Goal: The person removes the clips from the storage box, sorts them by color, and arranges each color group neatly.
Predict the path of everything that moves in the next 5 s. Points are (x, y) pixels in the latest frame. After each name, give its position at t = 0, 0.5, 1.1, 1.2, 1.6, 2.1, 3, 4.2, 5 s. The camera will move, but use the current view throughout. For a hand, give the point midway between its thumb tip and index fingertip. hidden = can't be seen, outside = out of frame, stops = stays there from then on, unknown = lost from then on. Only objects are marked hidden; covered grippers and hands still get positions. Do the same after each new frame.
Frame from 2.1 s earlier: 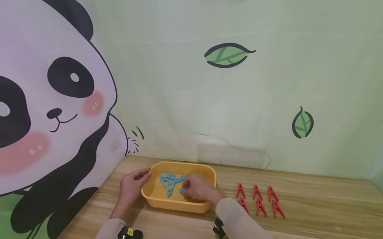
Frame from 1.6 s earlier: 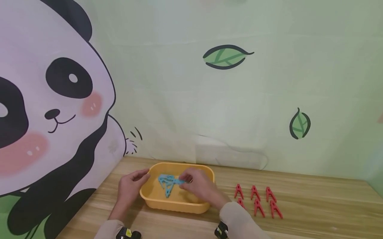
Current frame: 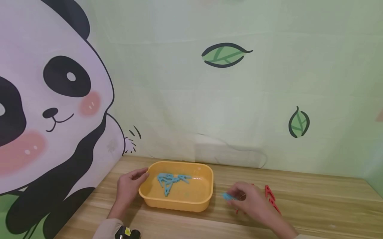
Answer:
blue clothespin: (229, 198) (237, 211) (244, 222) (244, 223) (246, 224) (245, 224) (245, 223) stops
right hand: (221, 192) (229, 207) (235, 215) (235, 215) (238, 214) (238, 212) (237, 212) (227, 191) (185, 170)

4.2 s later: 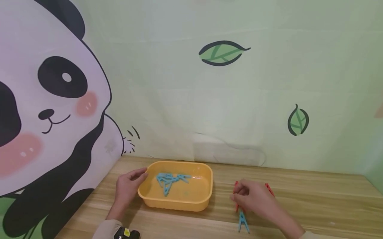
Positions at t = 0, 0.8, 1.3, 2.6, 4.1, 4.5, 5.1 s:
blue clothespin: (184, 177) (184, 177) (184, 177) (181, 178) (184, 175) (197, 178) (216, 184)
right hand: (226, 190) (184, 170) (178, 168) (181, 174) (182, 172) (193, 175) (211, 181)

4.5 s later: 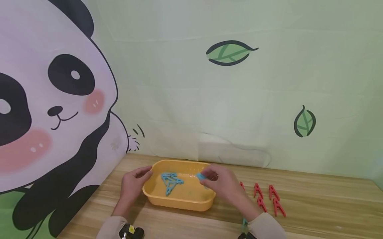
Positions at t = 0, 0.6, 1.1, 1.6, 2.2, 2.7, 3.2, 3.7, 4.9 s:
blue clothespin: (202, 177) (221, 184) (238, 194) (251, 202) (262, 211) (266, 222) stops
right hand: (198, 174) (216, 180) (230, 187) (241, 193) (251, 201) (254, 211) stops

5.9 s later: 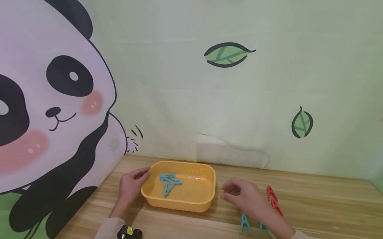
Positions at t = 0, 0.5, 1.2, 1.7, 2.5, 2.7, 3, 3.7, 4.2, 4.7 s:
blue clothespin: (175, 183) (175, 183) (175, 183) (175, 182) (174, 185) (174, 185) (174, 182) (184, 175) (203, 177) (227, 188)
right hand: (217, 187) (194, 175) (179, 173) (175, 178) (178, 180) (178, 179) (177, 178) (186, 172) (205, 176) (226, 184)

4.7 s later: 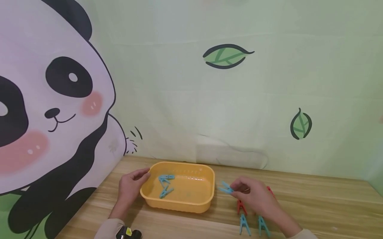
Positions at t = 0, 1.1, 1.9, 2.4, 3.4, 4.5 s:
blue clothespin: (226, 189) (258, 209) (276, 222) (280, 230) (282, 234) (282, 229)
right hand: (225, 186) (255, 204) (271, 213) (274, 219) (273, 216) (268, 213)

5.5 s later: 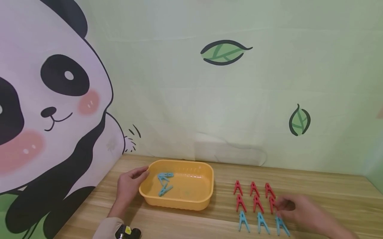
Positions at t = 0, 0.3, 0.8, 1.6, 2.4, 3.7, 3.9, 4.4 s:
blue clothespin: (165, 191) (165, 191) (165, 191) (165, 191) (165, 191) (167, 189) (169, 186) (175, 178)
right hand: (265, 203) (255, 195) (221, 185) (182, 179) (166, 179) (169, 184) (170, 181) (176, 175)

